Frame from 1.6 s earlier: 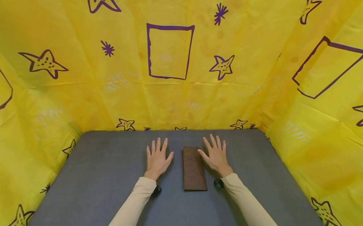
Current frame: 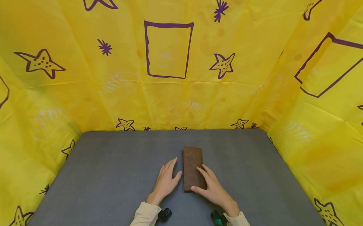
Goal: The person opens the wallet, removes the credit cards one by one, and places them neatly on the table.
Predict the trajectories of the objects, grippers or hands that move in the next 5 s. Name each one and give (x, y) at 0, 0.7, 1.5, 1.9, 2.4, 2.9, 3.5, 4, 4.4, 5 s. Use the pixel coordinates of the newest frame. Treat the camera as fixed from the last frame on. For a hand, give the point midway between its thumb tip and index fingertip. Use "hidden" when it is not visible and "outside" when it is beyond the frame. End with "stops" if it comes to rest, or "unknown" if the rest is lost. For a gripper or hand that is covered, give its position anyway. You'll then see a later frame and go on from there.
brown leather wallet: (195, 169) (195, 169) (194, 168) (194, 168) (194, 168) (194, 168) (194, 168) (194, 167) (200, 168) (204, 169)
left hand: (176, 166) (182, 176) stops
right hand: (193, 178) (193, 182) (194, 180) (198, 179) (195, 182) (192, 183) (191, 183) (198, 182) (210, 178) (220, 174)

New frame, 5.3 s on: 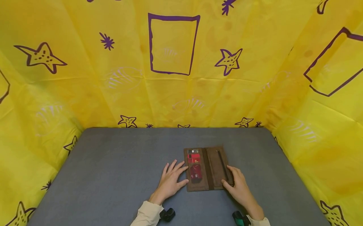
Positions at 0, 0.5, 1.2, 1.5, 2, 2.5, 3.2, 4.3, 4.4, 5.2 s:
left hand: (186, 176) (186, 176) (185, 168) (186, 163) (188, 162) (187, 162) (189, 161) (188, 158) stops
right hand: (223, 174) (217, 172) stops

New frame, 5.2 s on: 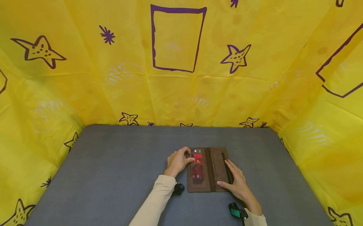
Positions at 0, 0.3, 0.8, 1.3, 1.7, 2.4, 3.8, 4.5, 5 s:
left hand: (191, 158) (190, 156) (189, 152) (189, 152) (189, 154) (187, 155) (187, 152) stops

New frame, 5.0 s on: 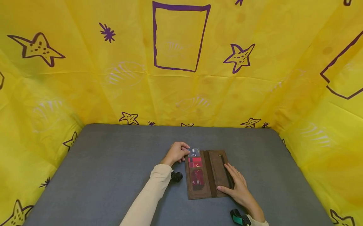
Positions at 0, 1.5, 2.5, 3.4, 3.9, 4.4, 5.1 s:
black VIP card: (194, 153) (187, 148) (164, 144) (165, 149) stops
left hand: (188, 152) (181, 144) (156, 142) (157, 149) (158, 150) stops

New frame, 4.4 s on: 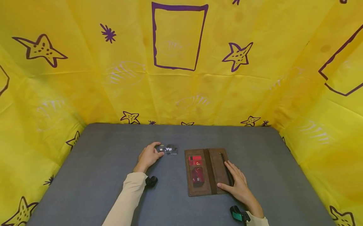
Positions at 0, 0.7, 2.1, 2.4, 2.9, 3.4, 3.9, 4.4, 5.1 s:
left hand: (159, 149) (160, 148) (169, 148) (175, 150) (186, 155) (190, 159) stops

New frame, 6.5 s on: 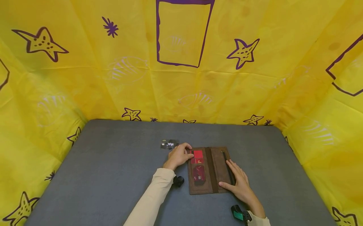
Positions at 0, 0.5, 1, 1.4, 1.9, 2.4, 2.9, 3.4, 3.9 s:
red card with black stripe: (197, 156) (197, 155) (197, 154) (197, 153) (196, 152) (195, 150) (192, 148) (189, 149) (179, 148)
left hand: (191, 153) (191, 152) (192, 153) (191, 149) (190, 151) (187, 147) (183, 147) (182, 146) (171, 145)

